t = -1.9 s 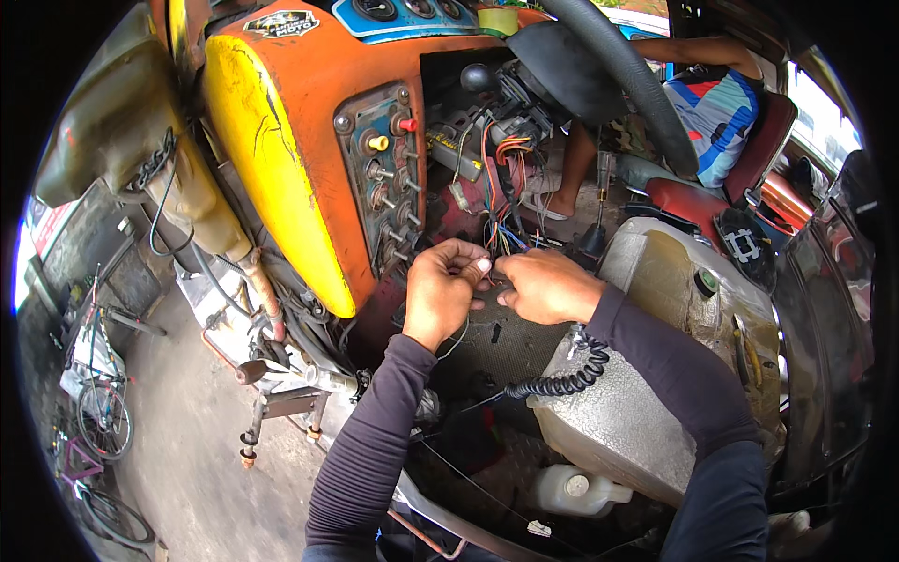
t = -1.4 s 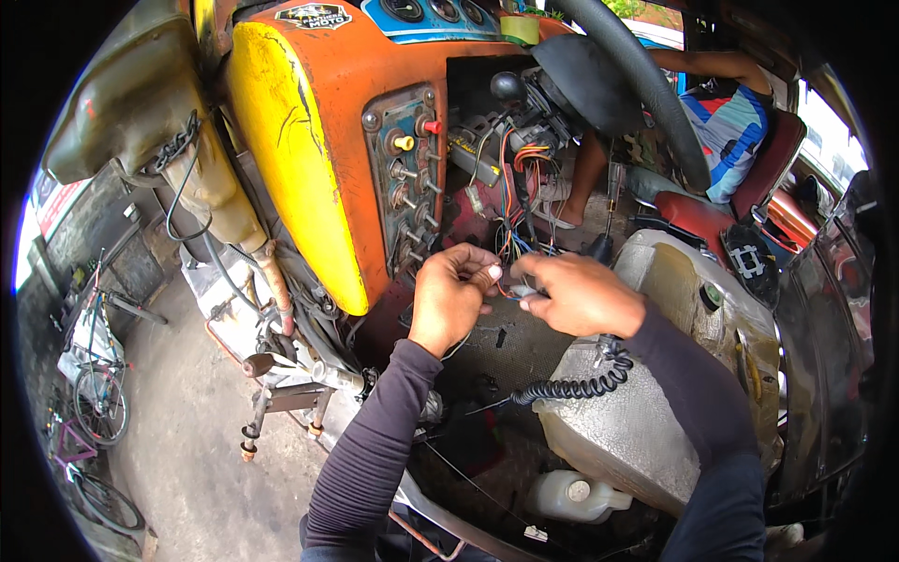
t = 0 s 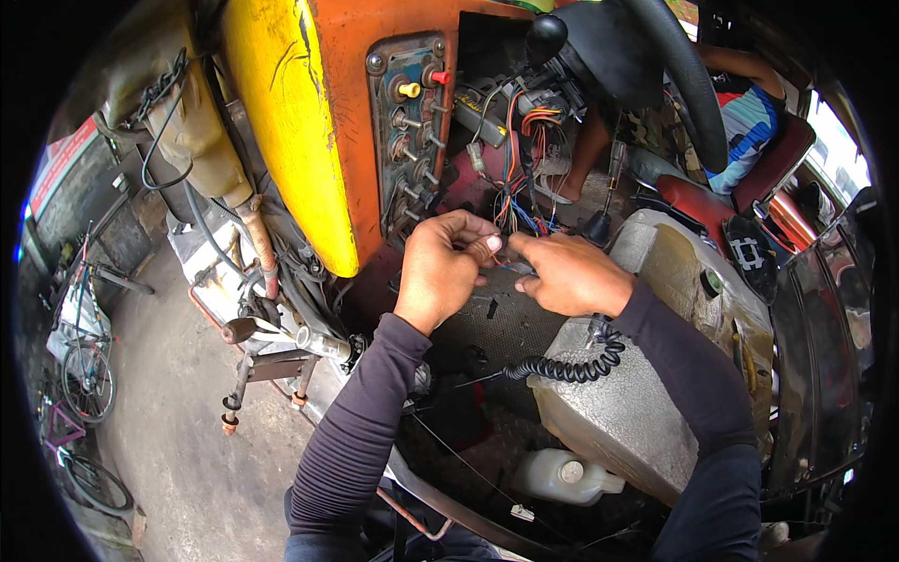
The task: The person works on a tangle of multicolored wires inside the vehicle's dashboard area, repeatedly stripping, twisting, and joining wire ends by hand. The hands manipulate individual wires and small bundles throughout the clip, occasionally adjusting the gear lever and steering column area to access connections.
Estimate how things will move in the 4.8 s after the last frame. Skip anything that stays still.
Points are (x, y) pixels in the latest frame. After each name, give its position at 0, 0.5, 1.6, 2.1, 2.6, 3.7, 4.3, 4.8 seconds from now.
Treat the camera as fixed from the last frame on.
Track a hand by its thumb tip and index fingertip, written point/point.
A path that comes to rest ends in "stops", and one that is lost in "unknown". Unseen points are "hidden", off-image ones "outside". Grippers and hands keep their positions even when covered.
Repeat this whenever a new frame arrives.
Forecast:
test light with black coiled cord: (600, 330) (618, 331) (649, 293) (647, 339) (629, 352) (597, 385) (593, 368) (592, 369)
right hand: (523, 283)/(521, 255) (541, 291)/(530, 256) (565, 170)/(570, 113) (564, 244)/(553, 197) (548, 254)/(547, 209) (536, 308)/(527, 272) (530, 301)/(531, 276) (534, 293)/(529, 274)

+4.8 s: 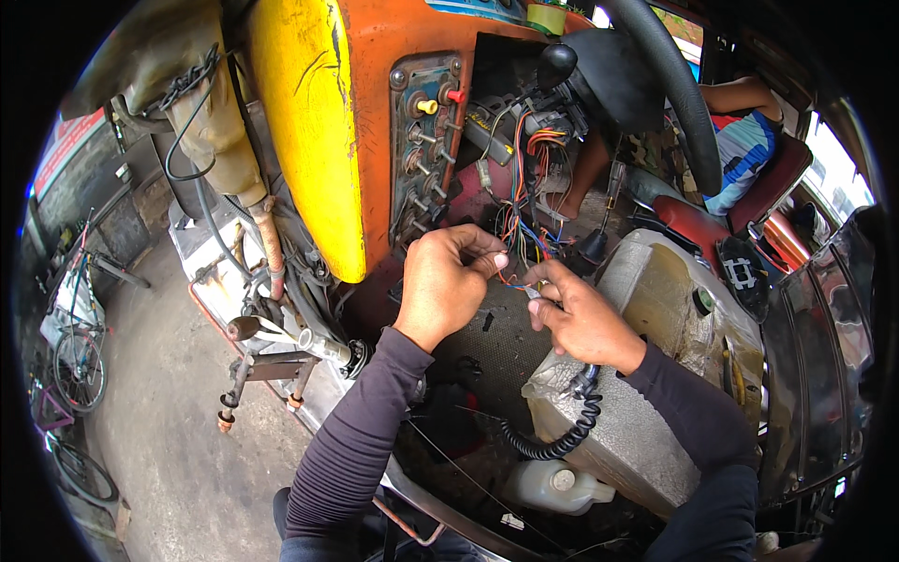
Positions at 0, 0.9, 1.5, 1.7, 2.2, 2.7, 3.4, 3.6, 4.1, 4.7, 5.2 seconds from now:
test light with black coiled cord: (586, 381) (577, 377) (580, 379) (607, 365) (621, 317) (591, 373) stops
right hand: (532, 306)/(528, 288) (524, 299)/(526, 269) (522, 300)/(518, 269) (564, 266)/(558, 206) (581, 188)/(583, 117) (524, 309)/(521, 275) (530, 308)/(526, 280) (535, 304)/(533, 280) stops

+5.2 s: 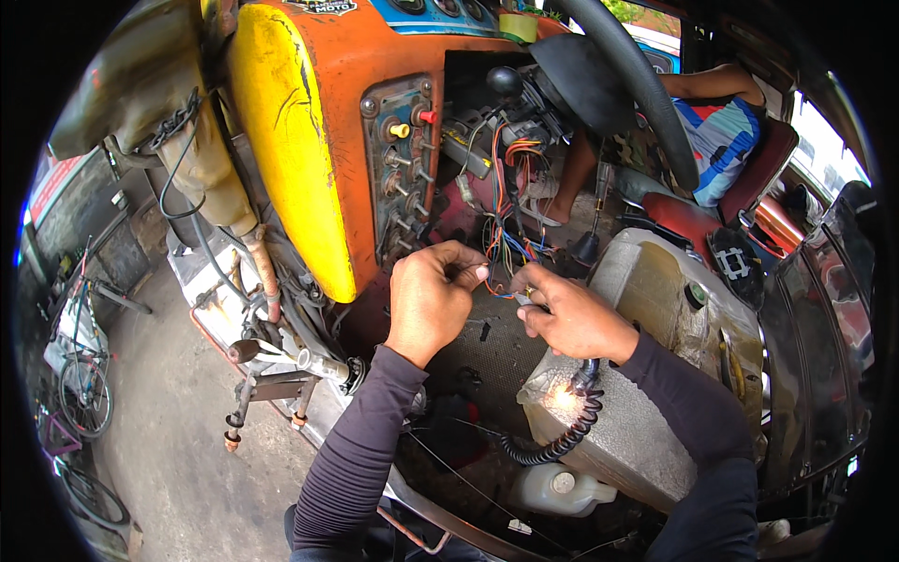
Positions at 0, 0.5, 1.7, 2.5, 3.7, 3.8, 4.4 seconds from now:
test light with black coiled cord: (586, 377) (583, 378) (587, 386) (571, 383) (597, 302) (587, 271) (598, 387)
left hand: (480, 271)/(476, 264) (478, 276)/(474, 267) (480, 262)/(478, 256) (493, 266)/(492, 257) (492, 269)/(489, 258) (493, 271)/(489, 262) (492, 266)/(489, 255)
right hand: (521, 315)/(521, 295) (520, 315)/(521, 295) (520, 321)/(521, 288) (511, 314)/(506, 279) (530, 195)/(498, 128) (517, 153)/(480, 90) (531, 321)/(522, 280)

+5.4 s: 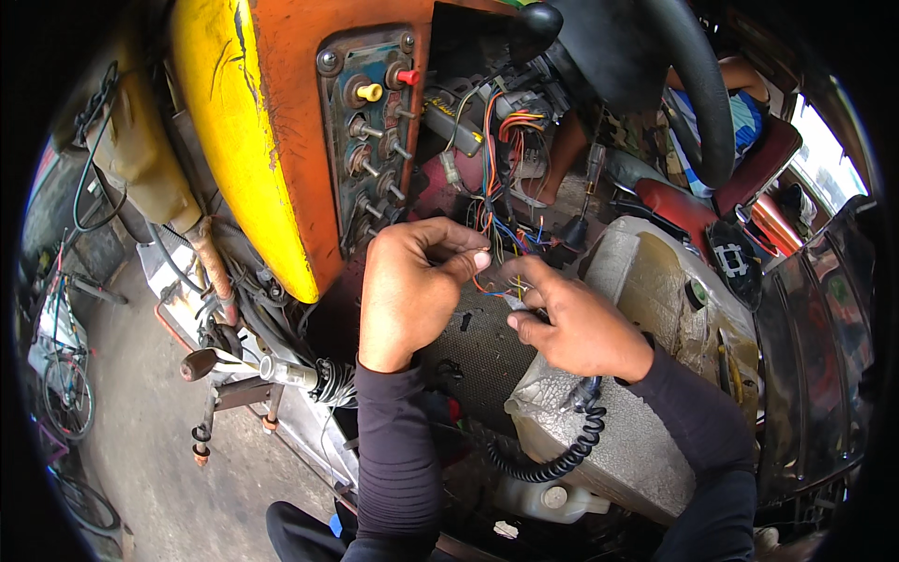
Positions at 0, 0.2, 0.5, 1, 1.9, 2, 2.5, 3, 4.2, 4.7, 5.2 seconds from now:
test light with black coiled cord: (586, 392) (577, 393) (572, 392) (570, 393) (567, 395) (568, 395) (566, 397) (560, 400) (556, 401) (561, 402) (586, 395)
right hand: (513, 320)/(512, 281) (503, 320)/(501, 276) (500, 318)/(498, 276) (500, 316)/(500, 283) (502, 317)/(495, 287) (502, 319)/(494, 288) (495, 319)/(488, 287) (489, 322)/(490, 290) (486, 328)/(484, 289) (491, 325)/(490, 281) (518, 318)/(521, 283)

